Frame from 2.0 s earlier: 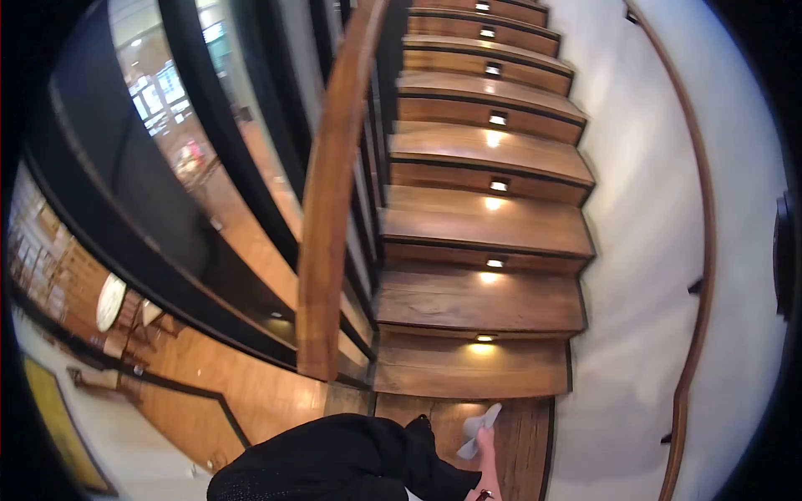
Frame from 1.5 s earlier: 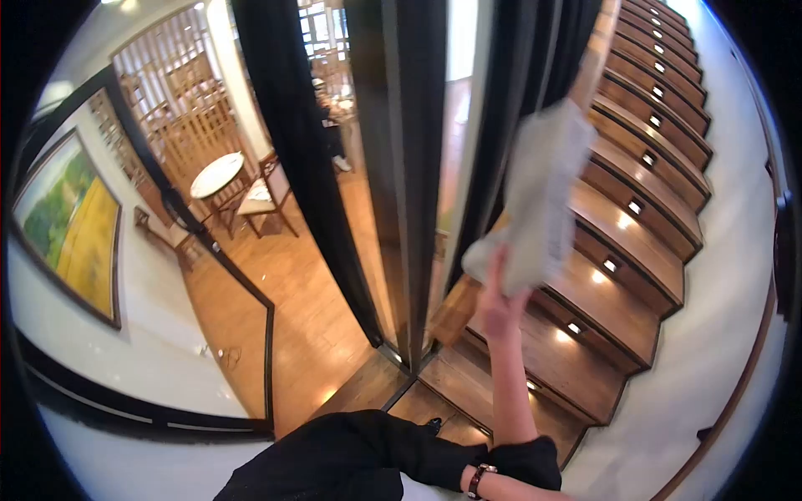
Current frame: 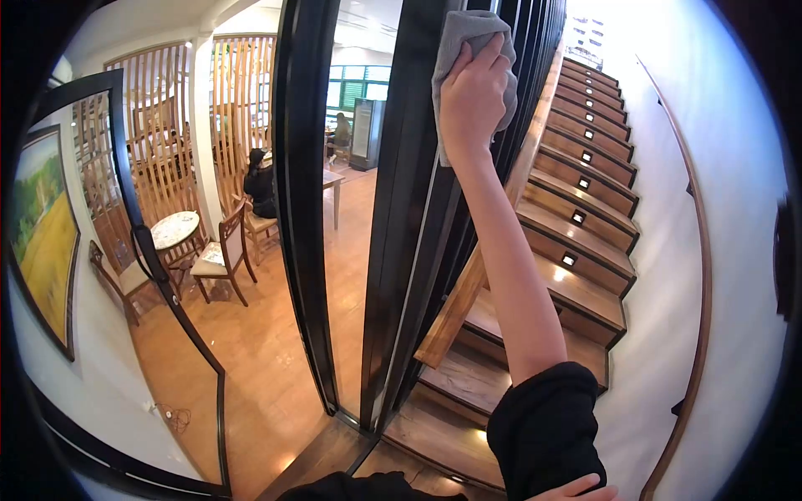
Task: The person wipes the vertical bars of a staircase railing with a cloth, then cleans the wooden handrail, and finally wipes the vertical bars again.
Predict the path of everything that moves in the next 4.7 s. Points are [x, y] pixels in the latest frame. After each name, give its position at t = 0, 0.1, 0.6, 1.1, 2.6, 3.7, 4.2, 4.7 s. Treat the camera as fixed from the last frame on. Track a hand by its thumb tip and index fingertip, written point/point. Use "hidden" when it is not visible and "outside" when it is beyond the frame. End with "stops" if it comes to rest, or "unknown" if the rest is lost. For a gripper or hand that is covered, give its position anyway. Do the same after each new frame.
gray cleaning cloth: [475, 69] [475, 68] [474, 68] [475, 66] [479, 41] [514, 462] [508, 399] [501, 334]
left hand: outside outside outside outside [278, 438]/[288, 445] [500, 474]/[497, 464] [515, 387]/[502, 370] [513, 305]/[498, 298]
right hand: [462, 47]/[502, 37] [463, 47]/[502, 37] [464, 46]/[502, 35] [466, 48]/[501, 38] [466, 21]/[508, 7] [534, 443]/[512, 445] outside outside

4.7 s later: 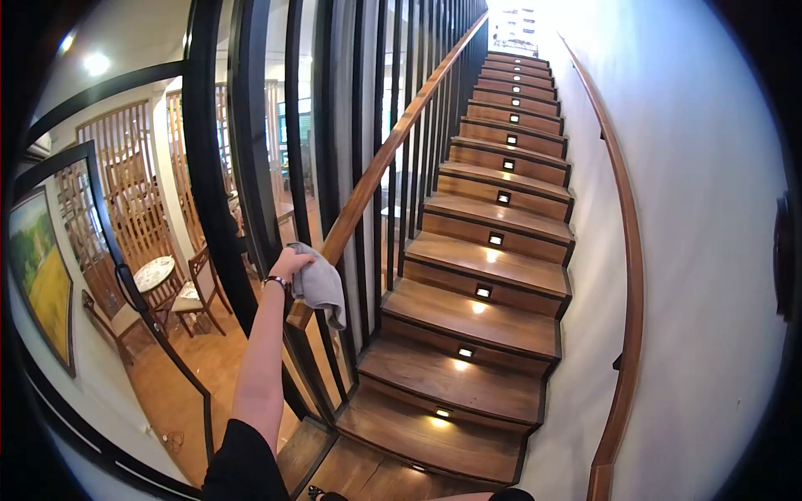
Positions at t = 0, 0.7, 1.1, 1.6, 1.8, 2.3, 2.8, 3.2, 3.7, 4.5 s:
gray cleaning cloth: [318, 284] [356, 355] [360, 395] [331, 407] [353, 332] [306, 279] [354, 190] [329, 242] [364, 163] [332, 245]
left hand: [318, 259]/[313, 258] [365, 336]/[357, 327] [356, 391]/[361, 384] [300, 402]/[292, 388] [280, 476]/[262, 491] [271, 462]/[270, 467] [261, 417]/[268, 423] [271, 397]/[278, 399] stops
right hand: outside [270, 445]/[260, 454] [383, 411]/[399, 383] [343, 388]/[343, 396] [359, 321]/[363, 326] [298, 308]/[294, 286] [349, 213]/[355, 196] [316, 258]/[322, 245] [359, 162]/[366, 160] [333, 255]/[330, 240]

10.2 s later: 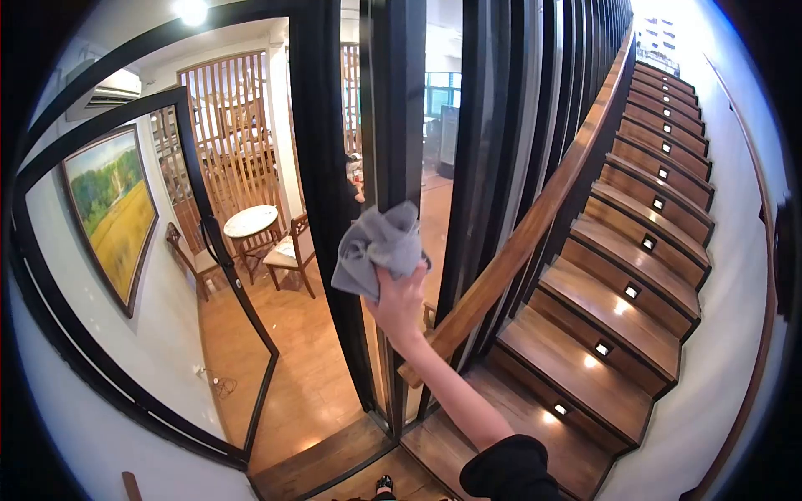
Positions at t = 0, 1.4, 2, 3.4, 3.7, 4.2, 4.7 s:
gray cleaning cloth: hidden [456, 369] [465, 316] [538, 219] [475, 308] [472, 306] [468, 295]

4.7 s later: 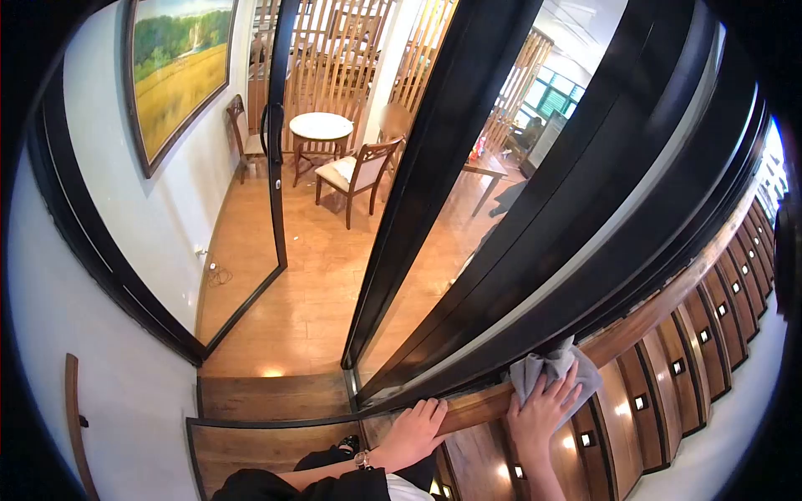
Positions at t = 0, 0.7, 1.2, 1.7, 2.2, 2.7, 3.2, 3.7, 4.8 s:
gray cleaning cloth: [553, 380] [533, 392] [588, 368] [596, 362] [505, 403] [692, 286] [698, 277] [697, 276] [483, 413]
left hand: [449, 435]/[443, 403] [454, 436]/[446, 403] [460, 438]/[452, 406] [452, 441]/[440, 402] [445, 444]/[436, 404] [453, 440]/[455, 408] [468, 437]/[458, 401] [461, 437]/[452, 400] [456, 446]/[466, 408]
right hand: [516, 394]/[546, 376] [494, 411]/[515, 396] [549, 385]/[572, 367] [552, 389]/[576, 367] [490, 432]/[490, 419] [677, 285]/[687, 281] [679, 283]/[691, 280] [683, 270]/[695, 268] [454, 433]/[465, 418]

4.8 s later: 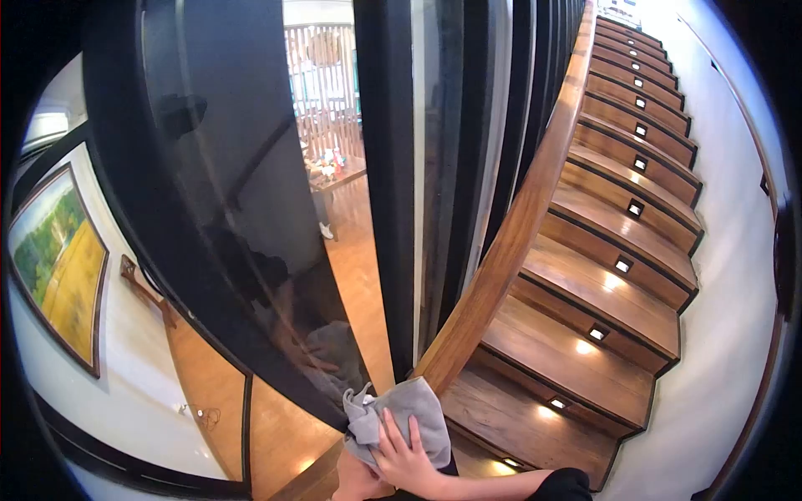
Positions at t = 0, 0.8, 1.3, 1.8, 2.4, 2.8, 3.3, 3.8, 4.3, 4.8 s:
gray cleaning cloth: [397, 425] [485, 314] [422, 396] [436, 384] [410, 403] [402, 426] [526, 248] [408, 397] [451, 360] [447, 351]
left hand: [400, 464]/[377, 428] [393, 457]/[365, 433] [369, 451]/[367, 433] [391, 469]/[358, 438] [387, 470]/[353, 445] [381, 473]/[351, 442] [386, 473]/[356, 444] [377, 474]/[357, 442] [386, 473]/[357, 445] [384, 473]/[360, 439]
right hand: [379, 457]/[378, 439] [461, 349]/[475, 322] [398, 433]/[403, 403] [397, 414]/[407, 394] [374, 438]/[379, 414] [418, 458]/[398, 449] [496, 287]/[507, 262] [402, 432]/[400, 409] [412, 385]/[426, 359] [427, 401]/[427, 369]

